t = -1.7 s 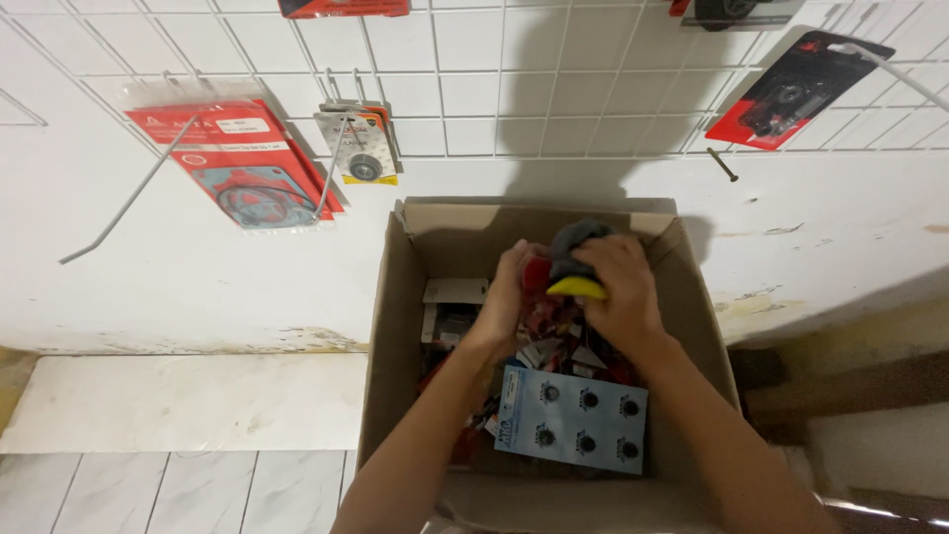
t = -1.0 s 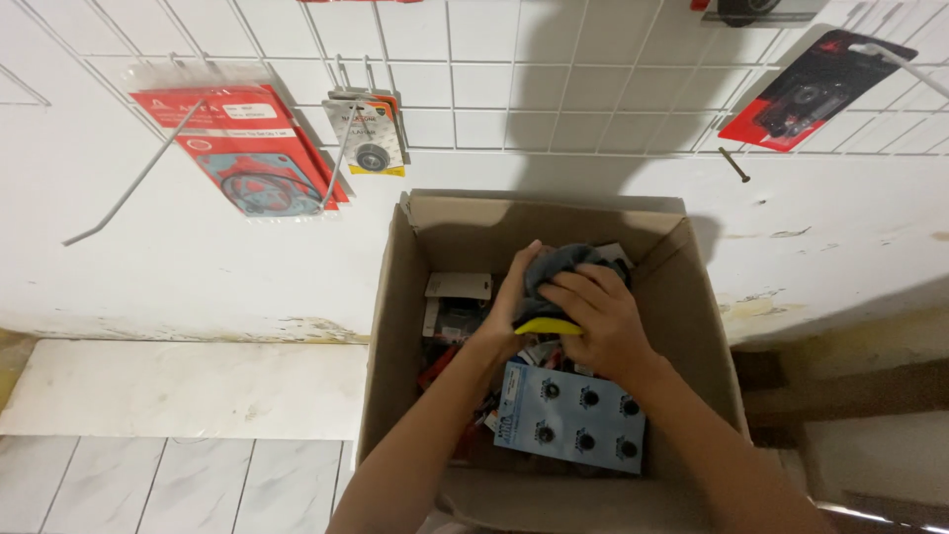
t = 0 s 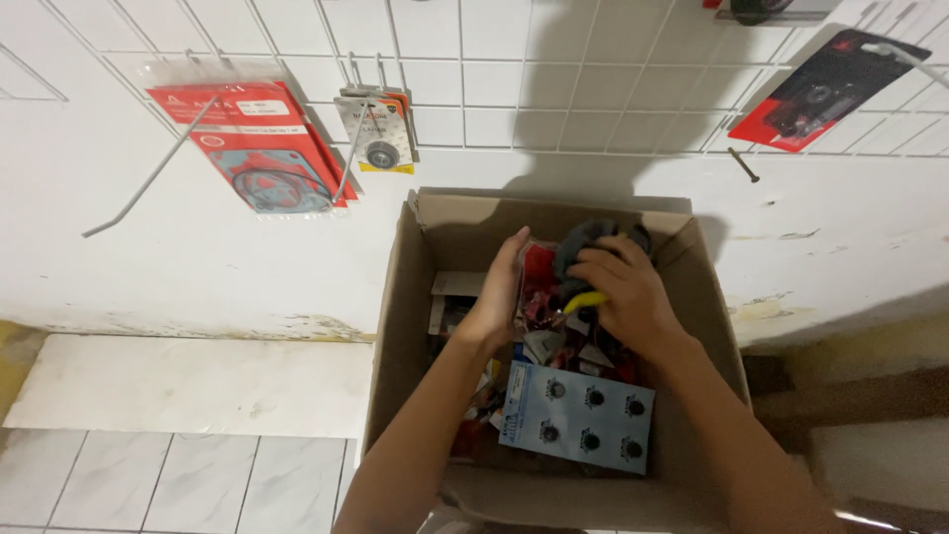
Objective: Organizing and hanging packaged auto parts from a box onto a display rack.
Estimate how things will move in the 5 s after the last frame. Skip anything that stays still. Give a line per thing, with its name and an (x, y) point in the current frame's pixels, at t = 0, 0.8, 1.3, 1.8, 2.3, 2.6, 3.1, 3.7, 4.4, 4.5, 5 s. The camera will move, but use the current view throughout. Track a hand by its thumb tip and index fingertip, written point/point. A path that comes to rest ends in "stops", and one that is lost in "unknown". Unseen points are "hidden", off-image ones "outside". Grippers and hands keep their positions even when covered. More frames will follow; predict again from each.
gray and yellow cloth: (590, 264) (580, 282) (583, 276) (585, 277) (570, 287) (556, 309) (587, 282) (616, 271) (607, 270) (606, 269) (592, 279)
clear and red parts packet: (538, 285) (538, 282) (541, 279) (543, 279) (541, 270) (532, 261) (534, 267) (549, 279) (554, 261) (562, 257) (544, 247)
left hand: (526, 219)/(546, 237) (537, 223)/(573, 240) (537, 226)/(568, 238) (543, 219)/(562, 238) (543, 226)/(578, 245) (513, 205)/(538, 207) (502, 202)/(546, 235) (510, 211)/(554, 241) (516, 223)/(515, 214) (568, 256)/(547, 238) (561, 247)/(546, 254)
right hand: (598, 270)/(570, 265) (574, 300)/(562, 273) (579, 289)/(566, 269) (577, 289)/(570, 271) (563, 306)/(557, 285) (533, 351)/(523, 334) (570, 308)/(570, 287) (628, 264)/(617, 236) (585, 258)/(603, 230) (587, 253)/(604, 229) (579, 272)/(596, 241)

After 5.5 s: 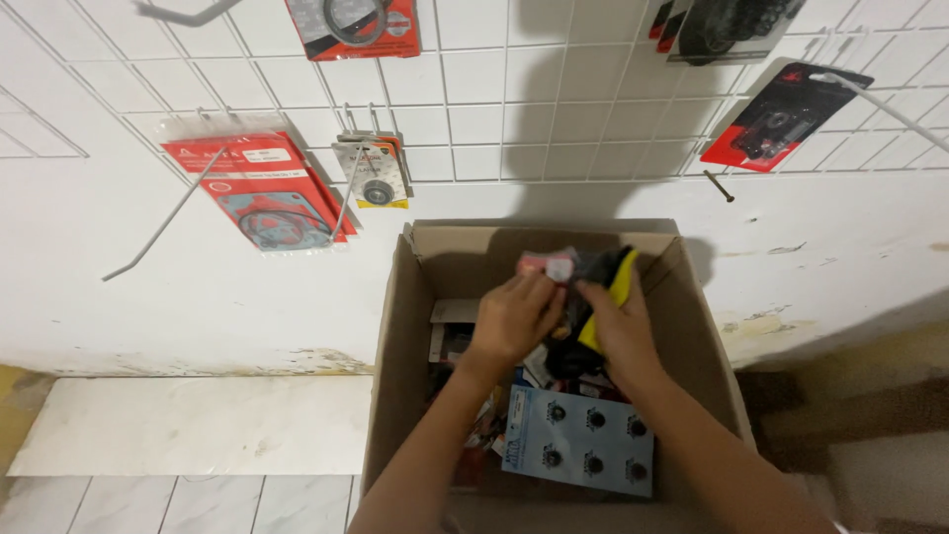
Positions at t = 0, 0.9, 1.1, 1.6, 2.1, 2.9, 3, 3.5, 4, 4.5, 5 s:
gray and yellow cloth: (598, 300) (543, 358) (550, 322) (563, 308) (543, 327) (564, 312) (546, 332) (531, 347) (537, 332) (560, 298) (591, 281)
clear and red parts packet: (552, 282) (554, 291) (549, 297) (537, 313) (529, 277) (514, 287) (518, 283) (532, 283) (545, 280) (530, 298) (546, 301)
left hand: (564, 290)/(549, 296) (545, 257)/(547, 251) (539, 276)/(552, 275) (546, 291)/(563, 288) (499, 255)/(507, 247) (495, 251)/(508, 258) (498, 248)/(509, 255) (505, 247)/(507, 250) (519, 273)/(532, 269) (530, 278)/(527, 257) (537, 271)/(551, 269)
right hand: (581, 284)/(603, 257) (530, 382)/(513, 356) (557, 326)/(544, 302) (570, 316)/(561, 286) (558, 329)/(531, 308) (577, 319)/(556, 298) (549, 377)/(524, 328) (524, 389)/(502, 343) (533, 378)/(524, 324) (569, 317)/(565, 271) (602, 276)/(587, 247)

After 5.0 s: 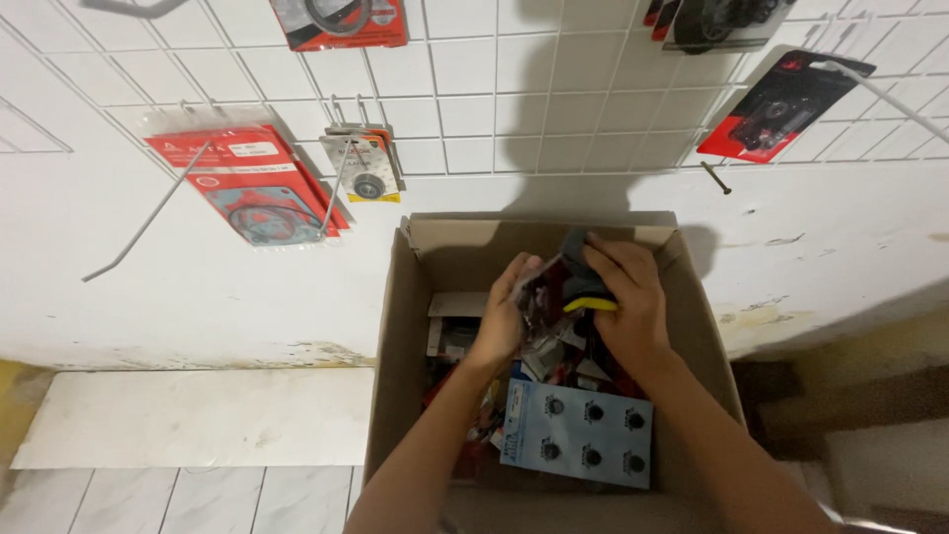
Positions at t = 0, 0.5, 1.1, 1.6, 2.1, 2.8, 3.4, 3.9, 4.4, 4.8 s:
gray and yellow cloth: (586, 273) (583, 275) (560, 294) (567, 281) (531, 318) (543, 307) (530, 328) (545, 309) (570, 278) (576, 272)
clear and red parts packet: (543, 294) (531, 292) (501, 275) (514, 286) (500, 273) (500, 278) (543, 275) (567, 264) (538, 307) (540, 303)
left hand: (533, 264)/(547, 261) (523, 246)/(535, 247) (531, 259)/(537, 248) (501, 257)/(510, 256) (463, 263)/(477, 248) (472, 249)/(470, 243) (516, 274)/(510, 258) (531, 279)/(531, 257) (532, 269)/(525, 255) (531, 269)/(531, 253)
right hand: (597, 268)/(581, 239) (606, 284)/(581, 243) (594, 308)/(551, 264) (599, 304)/(564, 254) (543, 324)/(517, 301) (565, 325)/(534, 284) (520, 348)/(508, 317) (561, 304)/(537, 288) (593, 279)/(572, 249) (588, 274)/(576, 246)

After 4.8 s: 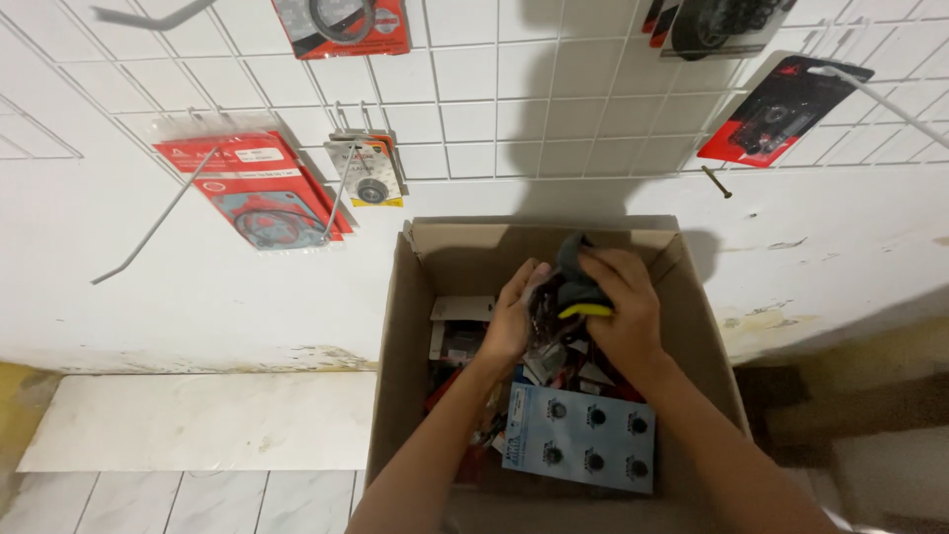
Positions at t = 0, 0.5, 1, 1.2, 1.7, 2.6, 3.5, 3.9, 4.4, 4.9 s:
gray and yellow cloth: (578, 277) (560, 301) (536, 326) (569, 283) (586, 276) (580, 317) (561, 310) (570, 302) (594, 278) (586, 281)
clear and red parts packet: (543, 309) (532, 306) (570, 283) (536, 313) (546, 305) (542, 276) (541, 268) (541, 272) (555, 298) (552, 295)
left hand: (533, 275)/(534, 258) (539, 275)/(542, 259) (539, 282)/(550, 271) (530, 277)/(528, 263) (532, 272)/(527, 262) (535, 269)/(540, 275) (507, 247)/(559, 250) (524, 258)/(560, 241) (527, 279)/(555, 254) (528, 277)/(555, 254)
right hand: (591, 280)/(579, 251) (562, 316)/(559, 277) (530, 357)/(522, 314) (583, 281)/(570, 258) (600, 278)/(584, 247) (557, 292)/(569, 299) (543, 350)/(531, 313) (562, 336)/(544, 307) (584, 288)/(579, 264) (584, 283)/(564, 263)

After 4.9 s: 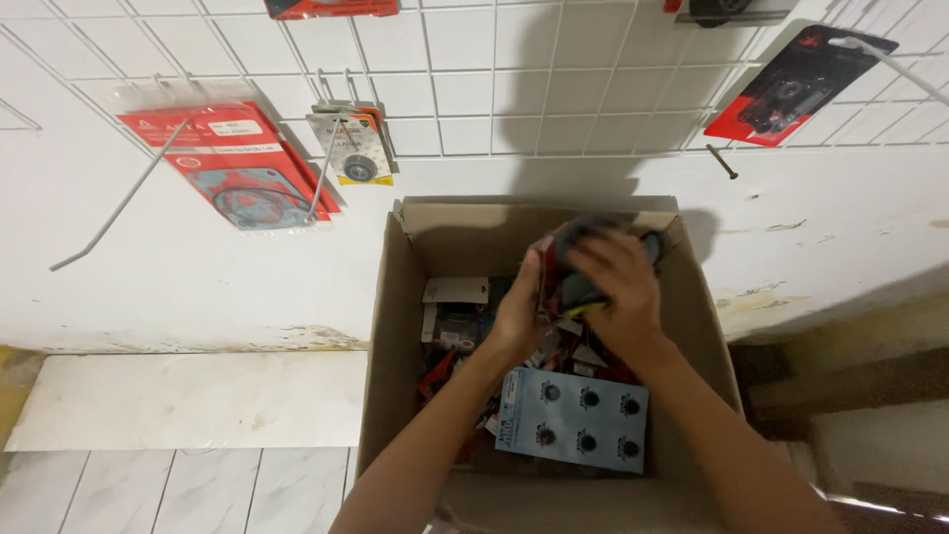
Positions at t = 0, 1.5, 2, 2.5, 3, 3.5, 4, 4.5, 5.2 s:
gray and yellow cloth: (587, 263) (600, 260) (581, 271) (575, 272) (598, 259) (573, 276) (563, 286) (574, 271) (559, 289)
clear and red parts packet: (550, 276) (555, 276) (546, 297) (537, 295) (544, 278) (547, 261) (550, 244) (531, 297) (535, 254)
left hand: (527, 257)/(555, 233) (527, 245)/(560, 229) (532, 253)/(556, 248) (522, 245)/(555, 240) (522, 235)/(558, 224) (527, 244)/(556, 247) (526, 232)/(566, 239) (502, 243)/(566, 245) (512, 233)/(545, 230)
right hand: (585, 265)/(565, 243) (595, 263)/(579, 247) (569, 282)/(551, 260) (581, 289)/(549, 280) (587, 282)/(571, 268) (579, 344)/(545, 297) (544, 326)/(532, 306) (554, 288)/(542, 278) (554, 304)/(525, 299)

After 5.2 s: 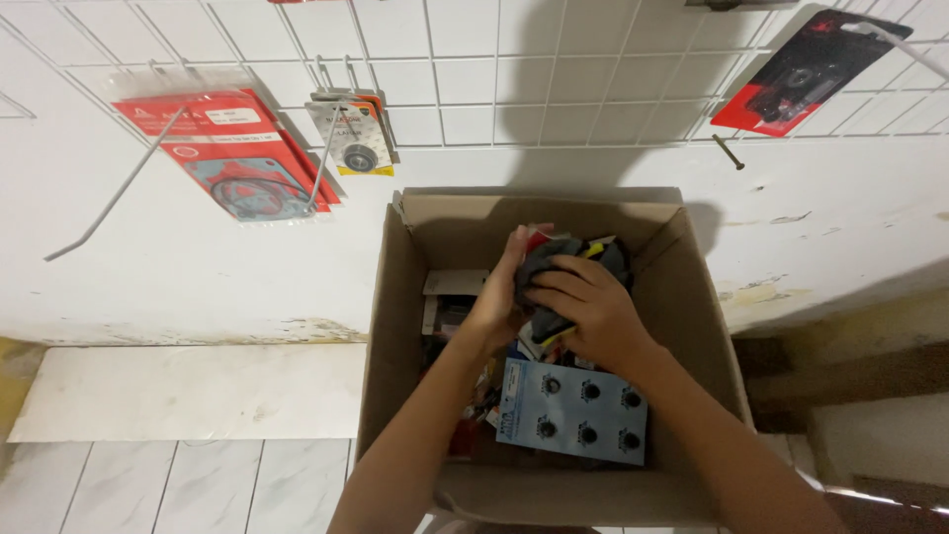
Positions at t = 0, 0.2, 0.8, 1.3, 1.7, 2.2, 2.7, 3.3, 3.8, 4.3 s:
gray and yellow cloth: (560, 282) (590, 258) (572, 284) (563, 267) (561, 273) (580, 265) (583, 270) (564, 278) (572, 274) (562, 278)
clear and red parts packet: (535, 246) (533, 265) (520, 252) (515, 259) (521, 254) (532, 269) (537, 269) (540, 245) stops
left hand: (513, 225)/(546, 222) (531, 227)/(539, 206) (495, 222)/(512, 203) (486, 224)/(518, 207) (491, 224)/(528, 211) (506, 227)/(543, 212) (515, 227)/(552, 216) (512, 226)/(550, 216) (511, 225)/(551, 214) (510, 225)/(539, 214)
right hand: (555, 297)/(526, 292) (589, 262)/(569, 244) (563, 308)/(536, 281) (566, 278)/(536, 262) (567, 294)/(534, 272) (584, 277)/(559, 251) (583, 274)/(556, 254) (555, 305)/(533, 281) (584, 299)/(546, 273) (567, 299)/(533, 282)

